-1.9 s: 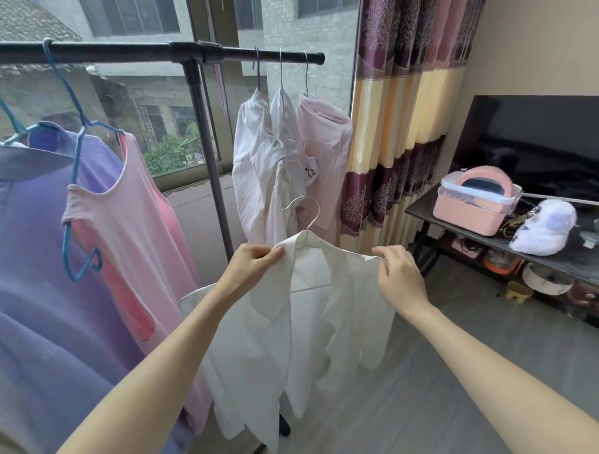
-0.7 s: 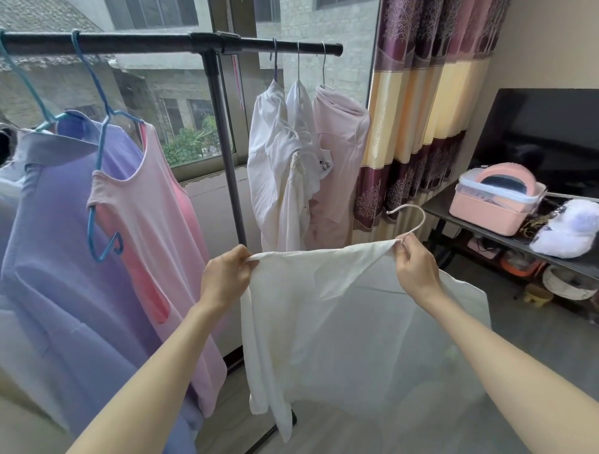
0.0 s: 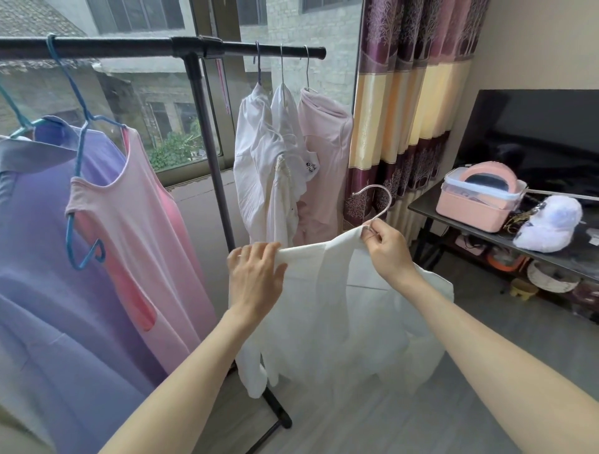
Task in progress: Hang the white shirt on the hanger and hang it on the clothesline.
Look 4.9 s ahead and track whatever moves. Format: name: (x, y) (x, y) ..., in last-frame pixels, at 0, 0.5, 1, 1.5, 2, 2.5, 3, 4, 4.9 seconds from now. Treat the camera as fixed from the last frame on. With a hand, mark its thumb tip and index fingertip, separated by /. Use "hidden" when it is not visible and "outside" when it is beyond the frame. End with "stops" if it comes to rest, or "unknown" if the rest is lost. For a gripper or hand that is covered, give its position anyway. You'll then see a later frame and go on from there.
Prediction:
white collared shirt on a metal hanger: (342, 314) (328, 337) (322, 331) (299, 322) (291, 295) (288, 285) (297, 315) (323, 313) (313, 323)
left hand: (280, 266)/(274, 250) (314, 268)/(308, 257) (300, 253)/(297, 270) (284, 248)/(285, 258) (253, 223)/(251, 235) (223, 218)/(222, 233) (275, 243)/(267, 259) (220, 238)/(233, 247) (282, 238)/(275, 256)
right hand: (362, 227)/(360, 238) (336, 239)/(331, 241) (384, 266)/(381, 251) (376, 230)/(366, 223) (394, 252)/(395, 226) (423, 231)/(417, 232) (314, 225)/(310, 219) (379, 215)/(369, 218) (352, 256)/(374, 240)

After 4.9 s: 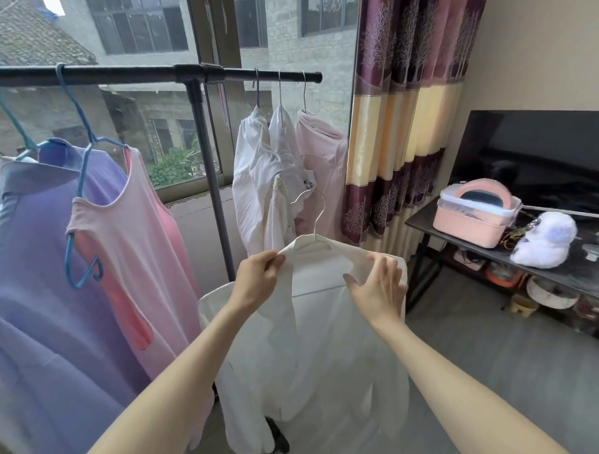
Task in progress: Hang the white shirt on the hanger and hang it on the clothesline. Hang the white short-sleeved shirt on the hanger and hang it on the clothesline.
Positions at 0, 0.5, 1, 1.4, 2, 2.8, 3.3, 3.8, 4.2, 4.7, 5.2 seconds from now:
white collared shirt on a metal hanger: (309, 342) (291, 336) (277, 324) (275, 300) (286, 339) (249, 267) (158, 211) (160, 222) (173, 221) stops
white beaded top on a purple hanger: (257, 183) (257, 183) (257, 183) (257, 183) (257, 183) (257, 183) (257, 183) (257, 183) (210, 149) (254, 159) (317, 145)
left hand: (278, 256)/(271, 274) (258, 260)/(259, 270) (237, 240)/(235, 258) (217, 229)/(211, 248) (245, 246)/(247, 258) (124, 164)/(112, 134) (80, 93)/(54, 50) (83, 89)/(57, 57) (164, 94)/(141, 45) (180, 107)/(151, 56) (253, 134)/(239, 103)
right hand: (348, 273)/(370, 258) (368, 228)/(362, 232) (377, 254)/(374, 237) (389, 243)/(382, 246) (329, 232)/(320, 227) (199, 140)/(200, 155) (136, 93)/(136, 105) (137, 110)/(138, 117) (238, 105)/(248, 92) (255, 116)/(270, 122) (279, 113)/(278, 119)

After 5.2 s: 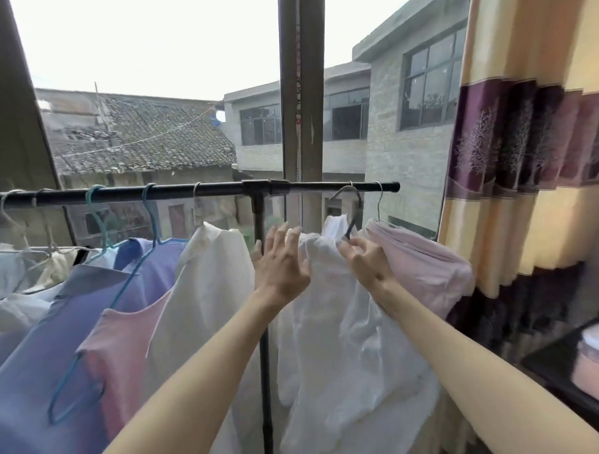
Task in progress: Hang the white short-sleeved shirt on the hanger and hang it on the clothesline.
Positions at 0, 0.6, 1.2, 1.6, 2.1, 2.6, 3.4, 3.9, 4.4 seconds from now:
white beaded top on a purple hanger: (346, 342) outside outside outside outside outside outside outside outside
left hand: (307, 254)/(299, 222) (400, 449)/outside outside outside (345, 427)/(332, 444) (327, 409)/(321, 432) outside (357, 446)/(362, 441) (342, 407)/(331, 436)
right hand: (339, 237)/(339, 240) (439, 410)/(436, 424) outside outside outside outside (458, 424)/(456, 450) (491, 444)/outside outside

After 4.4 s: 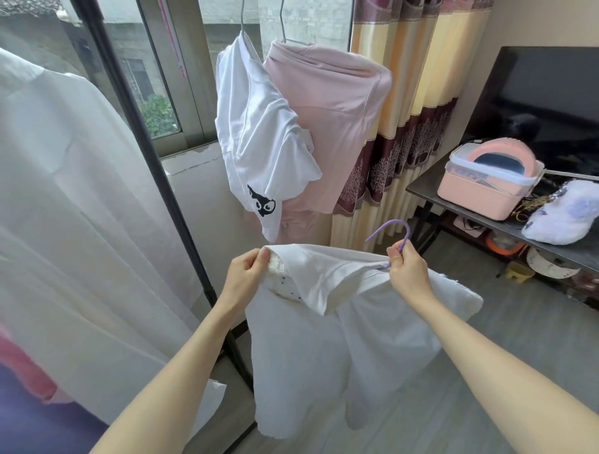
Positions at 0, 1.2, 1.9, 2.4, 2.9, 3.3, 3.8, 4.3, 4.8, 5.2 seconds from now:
white beaded top on a purple hanger: (342, 328) (317, 320) (303, 316) (313, 325) (317, 322) (366, 328) (366, 331) (365, 333) (362, 327) (358, 306)
left hand: (270, 246)/(264, 272) (302, 252)/(297, 265) (278, 260)/(278, 269) (272, 246)/(267, 258) (260, 239)/(265, 249) (283, 277)/(284, 267) (303, 262)/(306, 262) (276, 240)/(278, 250) (326, 266)/(324, 229) (333, 225)/(324, 236)
right hand: (392, 249)/(392, 258) (348, 253)/(354, 250) (392, 240)/(394, 220) (336, 248)/(337, 259) (383, 246)/(372, 253) (383, 227)/(377, 237) (393, 224)/(392, 239) (411, 247)/(407, 251) (366, 216)/(364, 230) (376, 215)/(376, 214)

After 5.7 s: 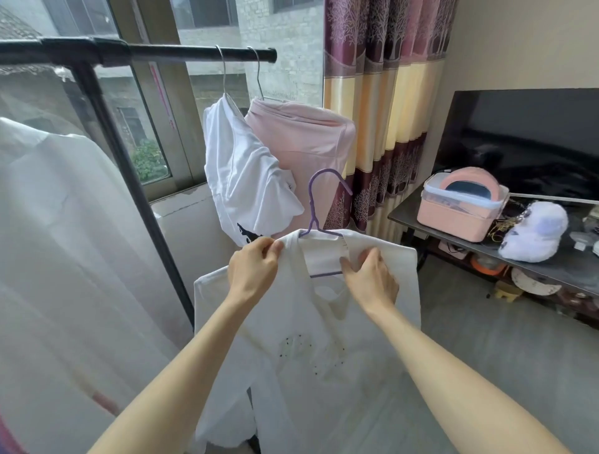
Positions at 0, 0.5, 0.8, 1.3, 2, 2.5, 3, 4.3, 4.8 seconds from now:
white beaded top on a purple hanger: (314, 337) (290, 325) (281, 329) (282, 339) (300, 337) (301, 337) (317, 331) (289, 354) (262, 389)
left hand: (275, 238)/(275, 249) (255, 248)/(256, 265) (237, 264)/(242, 270) (229, 253)/(237, 262) (249, 254)/(252, 265) (211, 245)/(221, 247) (217, 267)/(222, 273) (232, 271)/(234, 282) (221, 302)/(219, 307)
right hand: (347, 257)/(364, 261) (336, 261)/(351, 265) (370, 222)/(366, 220) (355, 242)/(345, 242) (328, 241)/(321, 239) (323, 249)/(324, 254) (355, 228)/(351, 228) (341, 244)/(336, 252) (264, 300)/(261, 308)

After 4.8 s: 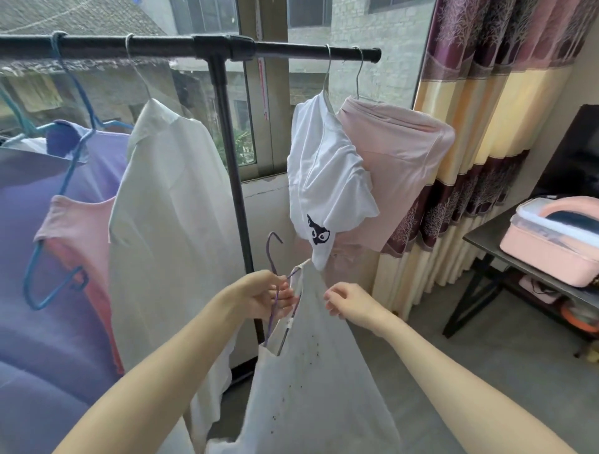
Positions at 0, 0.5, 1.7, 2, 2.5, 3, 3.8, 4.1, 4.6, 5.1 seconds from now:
white beaded top on a purple hanger: (314, 374) (301, 373) (294, 208) (306, 251) stops
white cartoon-print T-shirt on a metal hanger: (328, 178) (328, 178) (328, 178) (332, 178) (326, 152) (360, 259) (419, 401) (415, 417) (421, 400) (437, 379)
left hand: (287, 284)/(287, 288) (307, 248)/(310, 256) (225, 86)/(203, 30) (228, 95)/(204, 33) (229, 96)/(203, 31) (301, 142)/(300, 117) (380, 342)/(379, 313) (404, 360)/(395, 372) (389, 314)/(397, 325) (382, 306)/(380, 320)
right hand: (328, 292)/(323, 299) (317, 294)/(319, 308) (296, 130)/(304, 137) (326, 114)/(333, 103) (334, 111)/(337, 115) (358, 192)/(367, 205) (419, 348)/(457, 378) (433, 358)/(439, 374) (481, 351)/(470, 356) (495, 321)/(483, 333)

